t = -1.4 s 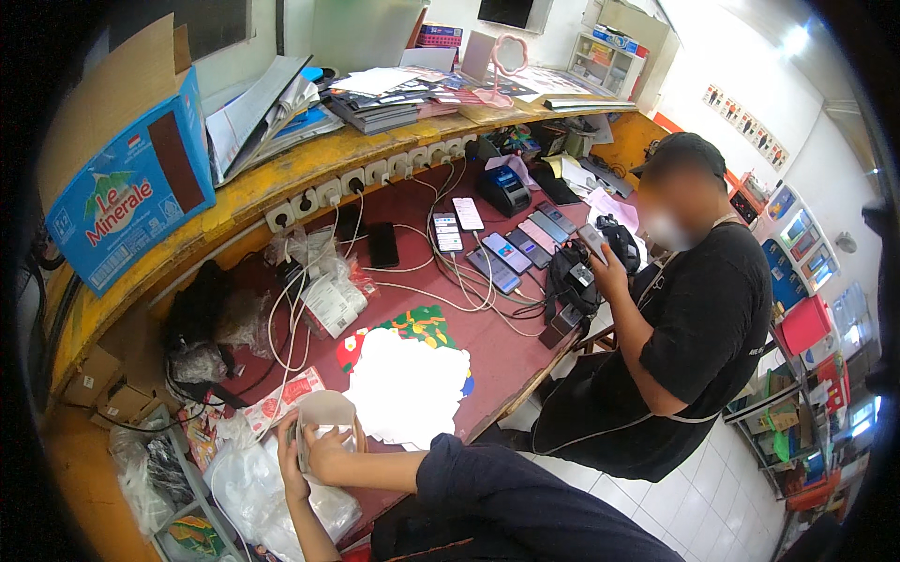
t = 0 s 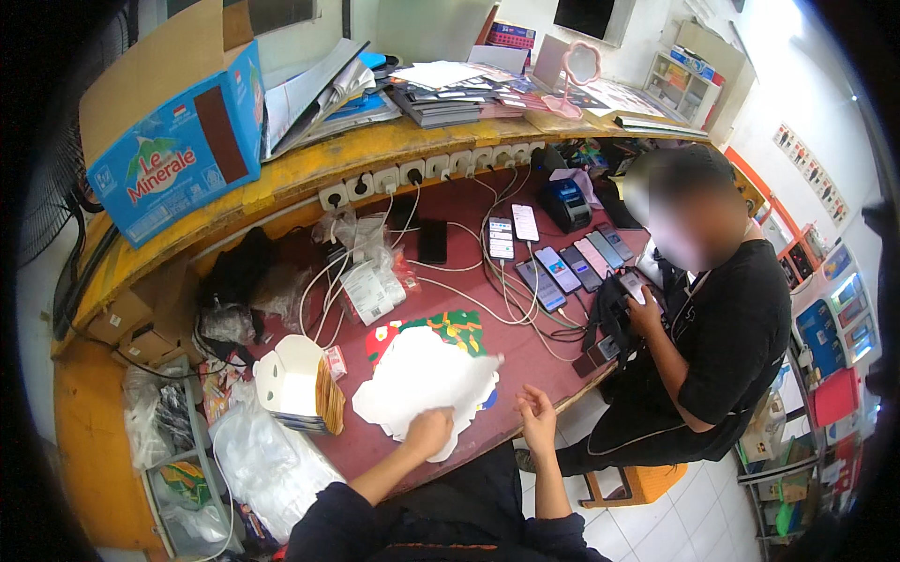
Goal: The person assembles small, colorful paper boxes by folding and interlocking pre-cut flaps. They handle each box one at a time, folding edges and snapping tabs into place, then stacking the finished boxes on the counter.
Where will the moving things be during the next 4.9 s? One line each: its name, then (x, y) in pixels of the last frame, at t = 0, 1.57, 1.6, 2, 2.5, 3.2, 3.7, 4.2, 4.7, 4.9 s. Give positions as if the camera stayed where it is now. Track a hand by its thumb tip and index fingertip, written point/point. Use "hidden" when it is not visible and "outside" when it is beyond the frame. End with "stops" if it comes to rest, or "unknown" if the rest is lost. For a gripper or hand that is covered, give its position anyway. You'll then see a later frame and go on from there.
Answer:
colorful paper box: (426, 385) (444, 393) (446, 385) (425, 405) (443, 438) (443, 468) (430, 458) (431, 396) (442, 455) (418, 424)
left hand: (453, 422)/(450, 415) (417, 394)/(433, 383) (418, 398)/(432, 385) (402, 437)/(429, 406) (417, 455)/(437, 443) (408, 457)/(438, 438) (411, 449)/(426, 418) (432, 460)/(456, 413) (421, 477)/(440, 455) (382, 413)/(415, 411)
right hand: (519, 400)/(525, 386) (470, 422)/(481, 428) (477, 417)/(487, 425) (457, 430)/(467, 405) (458, 407)/(462, 362) (470, 449)/(460, 450) (450, 463)/(441, 427) (474, 414)/(467, 391) (452, 445)/(444, 422) (450, 459)/(441, 450)

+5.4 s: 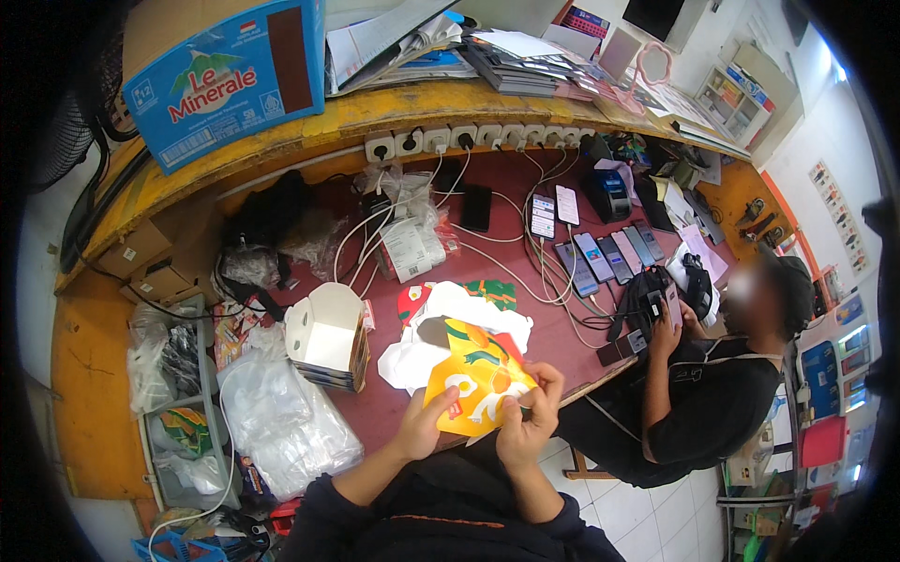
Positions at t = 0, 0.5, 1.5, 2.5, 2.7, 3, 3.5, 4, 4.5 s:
colorful paper box: (474, 382) (457, 409) (443, 436) (357, 326) (333, 305) (334, 310) (332, 322) (324, 327) (324, 327)
colorful paper box: (447, 323) (447, 323) (447, 323) (447, 323) (447, 323) (447, 323) (447, 323) (449, 346) (487, 399)
left hand: (450, 391)/(467, 380) (440, 440)/(465, 414) (431, 423)/(452, 395) (365, 366)/(378, 365) (343, 344)/(346, 335) (303, 316)/(305, 288) (298, 336)/(280, 319) (498, 405)/(490, 377) (432, 371)/(463, 369)
right hand: (502, 398)/(510, 401) (477, 423)/(485, 369) (478, 457)/(470, 423) (404, 318)/(392, 294) (330, 349)/(307, 308) (348, 337)/(348, 326) (338, 352)/(326, 326) (535, 398)/(537, 381) (502, 383)/(505, 340)

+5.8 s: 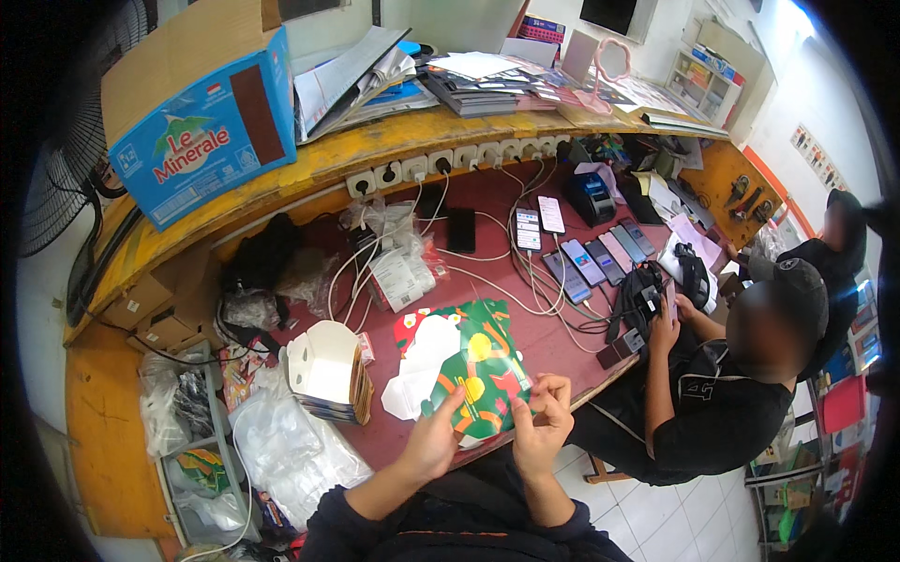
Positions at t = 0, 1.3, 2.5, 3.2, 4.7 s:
colorful paper box: (478, 379) (451, 453) (458, 433) (459, 420) (460, 442)
left hand: (457, 388)/(473, 378) (439, 443)/(468, 425) (451, 421)/(472, 400) (451, 410)/(470, 403) (464, 477)/(482, 458)
right hand: (507, 402)/(524, 414) (507, 433)/(487, 432) (500, 433)/(493, 381) (487, 439)/(499, 434) (487, 447)/(489, 403)

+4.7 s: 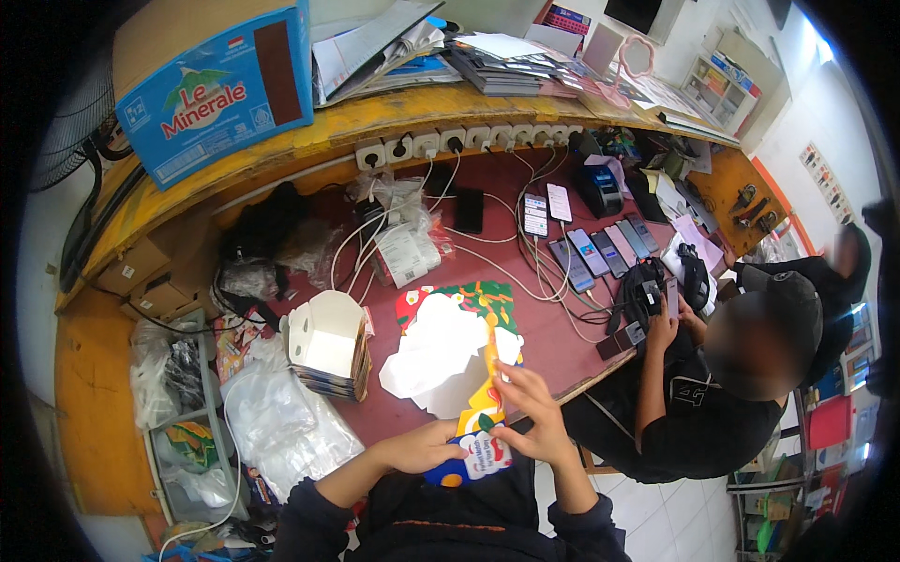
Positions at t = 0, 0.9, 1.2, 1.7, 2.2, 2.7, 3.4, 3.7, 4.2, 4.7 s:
colorful paper box: (475, 421) (470, 391) (452, 393) (466, 412) (465, 455) (461, 417) (455, 416) (479, 377) (480, 405) (422, 352)
left hand: (465, 459)/(483, 441) (451, 385)/(465, 381) (441, 402)/(455, 389) (455, 436)/(469, 413) (448, 436)/(469, 419) (452, 410)/(464, 387) (442, 407)/(458, 386) (486, 436)/(500, 427) (458, 426)/(469, 390) (393, 380)/(362, 347)
right hand: (491, 430)/(497, 384) (496, 412)/(510, 415) (495, 408)/(494, 406) (489, 409)/(497, 365) (509, 433)/(488, 433) (497, 427)/(487, 404) (489, 440)/(483, 410) (494, 389)/(507, 359) (511, 375)/(513, 356) (389, 357)/(385, 335)

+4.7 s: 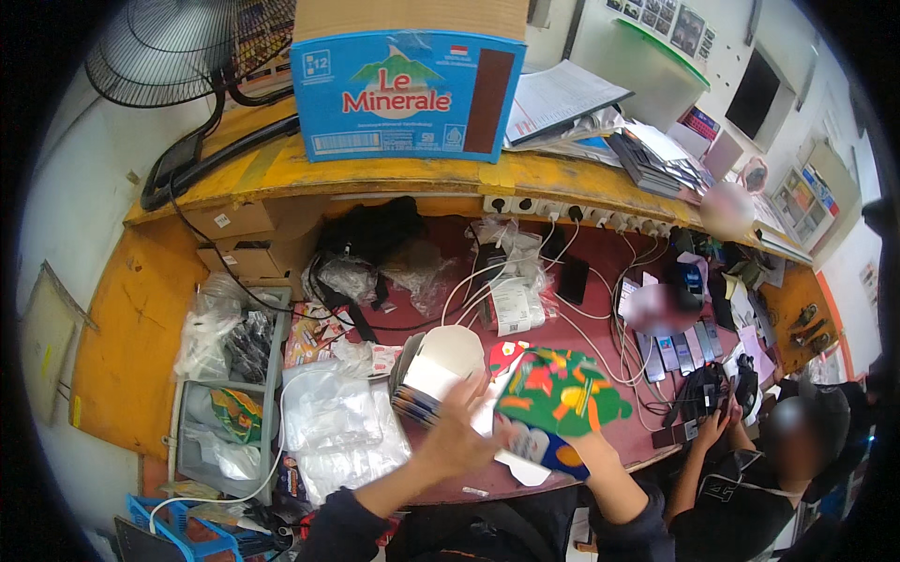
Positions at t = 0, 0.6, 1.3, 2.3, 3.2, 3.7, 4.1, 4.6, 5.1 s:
colorful paper box: (553, 410) (454, 365) stops
colorful paper box: (506, 436) (506, 436) (529, 411) (589, 499) (607, 426) (587, 435) (579, 464) (577, 479) (562, 499)
left hand: (509, 428)/(508, 395) (411, 350)/(422, 330) (550, 470)/(543, 437) (568, 474)/(576, 453) (567, 444)/(575, 430) (556, 473)/(587, 446) (535, 493)/(558, 476) (545, 478)/(565, 466) (534, 482)/(553, 476)
right hand: (513, 406)/(516, 385) (420, 389)/(424, 377) (593, 479)/(596, 468) (584, 458)/(602, 432) (619, 465)/(623, 477) (598, 476)/(627, 446) (598, 477)/(631, 429) (601, 468)/(615, 438) (594, 503)/(591, 491)

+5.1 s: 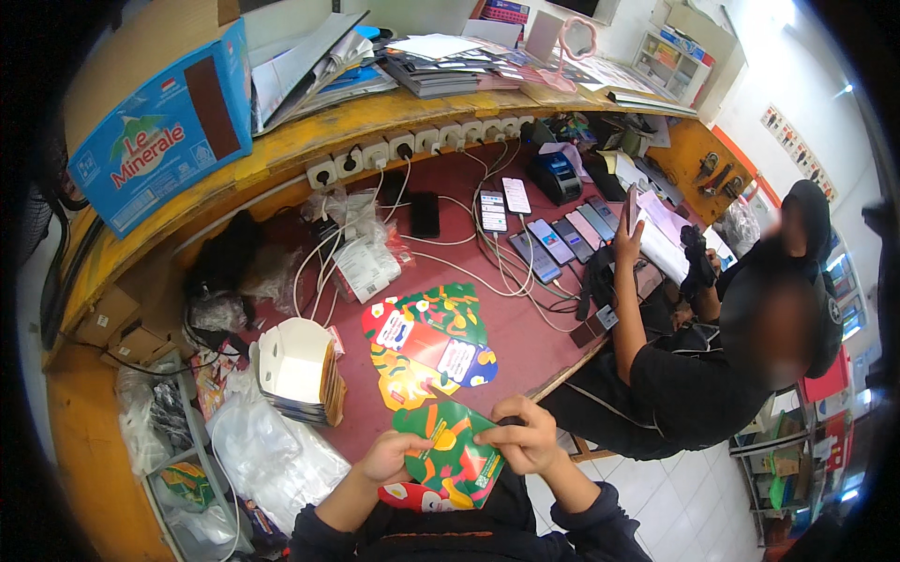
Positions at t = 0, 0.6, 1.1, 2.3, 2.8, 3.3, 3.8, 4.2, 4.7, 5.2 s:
colorful paper box: (447, 454) (474, 433) (448, 438) (414, 401) (447, 436) (460, 465) (443, 452) (454, 404) (431, 412) (526, 355)
left hand: (425, 442)/(449, 426) (452, 465)/(484, 412) (402, 458)/(417, 426) (400, 423)/(416, 389) (420, 449)/(437, 417) (436, 453)/(451, 431) (426, 435)/(435, 410) (469, 452)/(472, 404) (462, 432)/(465, 409) (447, 442)/(410, 363)
right hand: (494, 445)/(476, 436) (484, 403)/(482, 375) (471, 422)/(475, 366) (457, 427)/(464, 413) (464, 424)/(462, 386) (501, 442)/(487, 442) (475, 463)/(469, 427) (475, 412)/(477, 381) (466, 423)/(467, 389) (552, 373)/(551, 352)

